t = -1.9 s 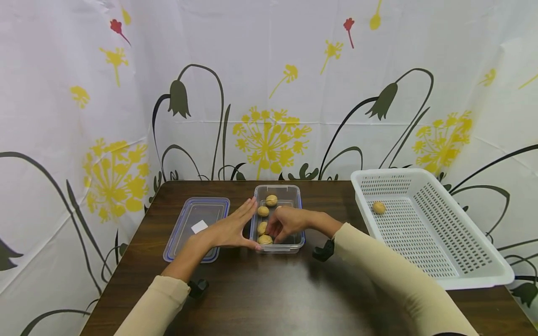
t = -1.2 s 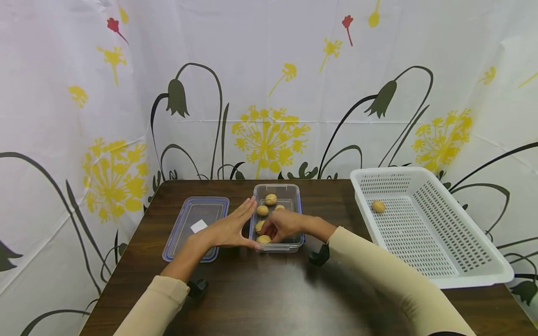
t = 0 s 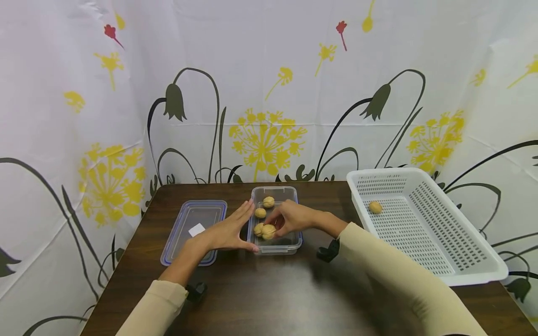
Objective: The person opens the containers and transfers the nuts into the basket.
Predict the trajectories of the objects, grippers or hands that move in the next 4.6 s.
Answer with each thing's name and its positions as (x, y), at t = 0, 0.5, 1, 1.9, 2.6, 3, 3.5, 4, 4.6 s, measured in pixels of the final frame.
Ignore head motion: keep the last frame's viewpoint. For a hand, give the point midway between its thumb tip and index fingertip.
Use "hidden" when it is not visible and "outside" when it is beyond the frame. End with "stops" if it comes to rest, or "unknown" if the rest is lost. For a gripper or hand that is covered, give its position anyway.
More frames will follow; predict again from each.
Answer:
tan walnut: (269, 231) (279, 223) (295, 213) (338, 198) (371, 187) (384, 192) (390, 203) stops
right hand: (259, 230) (269, 221) (286, 212) (328, 199) (360, 189) (373, 194) (377, 205) (375, 207) (378, 199)

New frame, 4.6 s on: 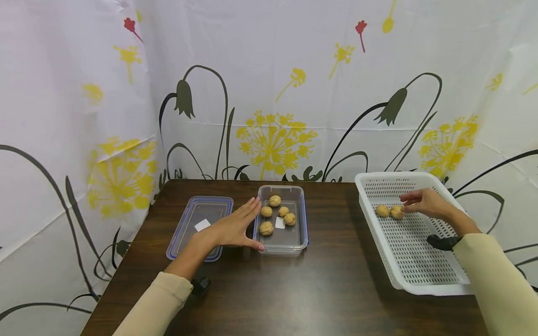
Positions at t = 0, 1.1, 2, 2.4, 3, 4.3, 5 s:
right hand: (387, 204) (354, 185) (308, 193) (290, 203) (271, 218) (255, 229) (258, 224)

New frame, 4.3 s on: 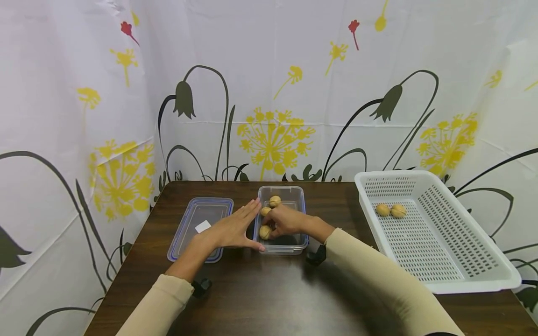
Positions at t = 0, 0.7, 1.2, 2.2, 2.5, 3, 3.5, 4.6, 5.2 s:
tan walnut: (266, 231) (269, 228) (277, 217) (311, 202) (324, 197) (347, 192) (375, 187) (412, 217) (412, 223)
right hand: (257, 231) (259, 227) (267, 216) (300, 203) (313, 198) (336, 193) (363, 189) (400, 218) (399, 222)

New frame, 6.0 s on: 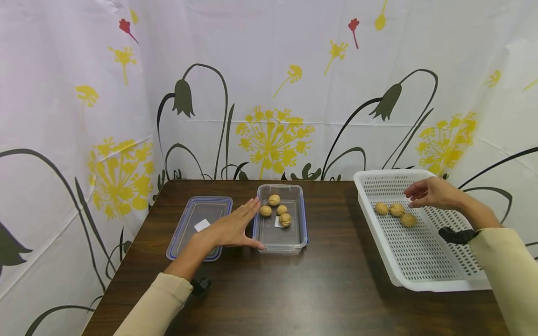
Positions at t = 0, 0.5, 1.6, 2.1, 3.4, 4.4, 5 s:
tan walnut: (285, 219) (285, 219) (285, 219) (285, 219) (285, 221) (282, 216) (290, 205)
right hand: (393, 201) (374, 192) (312, 192) (291, 199) (274, 219) (272, 217) (280, 205)

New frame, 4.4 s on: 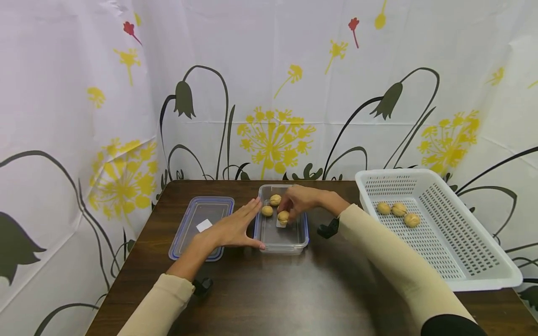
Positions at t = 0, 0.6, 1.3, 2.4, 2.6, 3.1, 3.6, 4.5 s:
tan walnut: (283, 217) (291, 205) (320, 193) (388, 186) (396, 189) (410, 200) (412, 208) (414, 213)
right hand: (273, 217) (281, 205) (310, 194) (376, 188) (384, 190) (395, 202) (398, 208) (394, 203)

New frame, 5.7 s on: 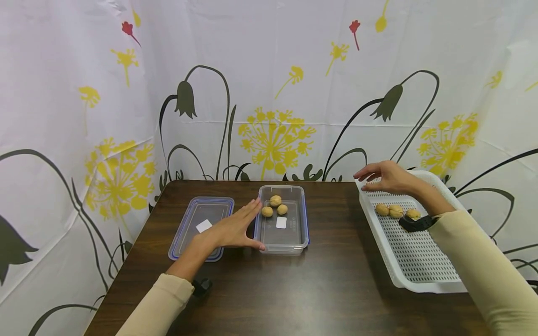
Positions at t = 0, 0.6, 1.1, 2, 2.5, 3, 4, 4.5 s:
right hand: (346, 184) (314, 188) (295, 192) (276, 199) (273, 205) (272, 208) stops

